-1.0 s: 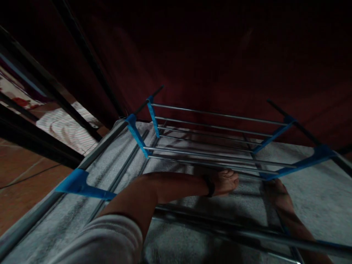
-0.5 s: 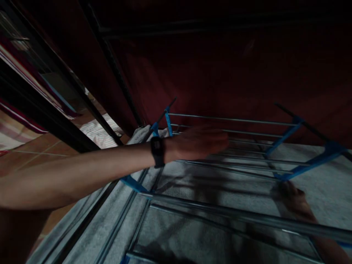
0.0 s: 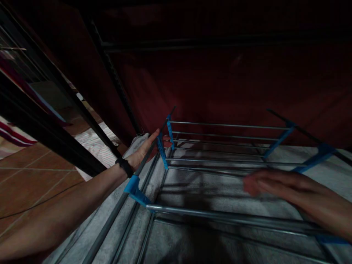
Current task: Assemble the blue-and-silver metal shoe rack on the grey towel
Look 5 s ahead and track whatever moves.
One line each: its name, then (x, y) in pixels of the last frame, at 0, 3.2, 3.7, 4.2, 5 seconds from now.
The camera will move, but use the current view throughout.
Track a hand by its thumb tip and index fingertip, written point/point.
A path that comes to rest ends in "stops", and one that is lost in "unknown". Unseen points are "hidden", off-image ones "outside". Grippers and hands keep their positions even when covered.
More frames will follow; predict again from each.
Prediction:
right hand: (260, 189)/(244, 182) (189, 170)/(189, 173) (188, 168)/(189, 170) (188, 167)/(189, 169) (188, 165)/(187, 166)

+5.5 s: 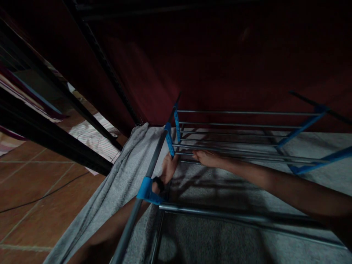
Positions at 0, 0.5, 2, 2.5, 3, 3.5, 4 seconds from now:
blue-and-silver metal shoe rack: (235, 167) (234, 167) (237, 172) (249, 177) (241, 168) (247, 167) (253, 165)
silver metal rod: (232, 163) (233, 162) (225, 156) (228, 163) stops
left hand: (177, 153)/(179, 156) (176, 153)/(179, 155) (176, 142)/(173, 141) unknown
right hand: (194, 158)/(193, 160) (194, 158)/(194, 160) (192, 150)/(192, 150) (278, 144)/(261, 136) outside outside outside/(351, 138)

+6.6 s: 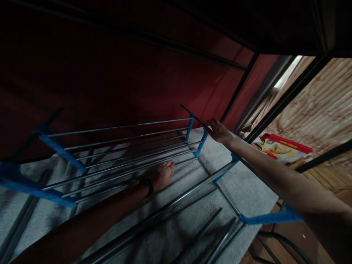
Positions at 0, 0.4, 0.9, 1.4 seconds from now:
blue-and-silver metal shoe rack: (162, 176) (162, 176) (163, 173) (169, 172)
left hand: (172, 173)/(175, 167) (171, 174)/(175, 167) (183, 168)/(187, 164) (194, 157)/(195, 156)
right hand: (207, 128)/(206, 124) (226, 189)/(219, 187) (199, 166)/(199, 158) (198, 158)/(197, 155)

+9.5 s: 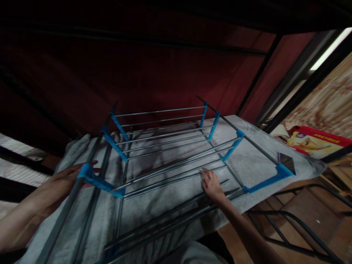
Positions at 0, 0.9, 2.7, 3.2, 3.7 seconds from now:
blue-and-silver metal shoe rack: (179, 158) (176, 160) (172, 156) (172, 156) (173, 153)
silver metal rod: hidden hidden (189, 133) (192, 125) (183, 123)
right hand: (204, 182)/(199, 173) (191, 182)/(189, 182) (186, 137)/(181, 133) (186, 126)/(183, 124) (176, 125)/(174, 124)

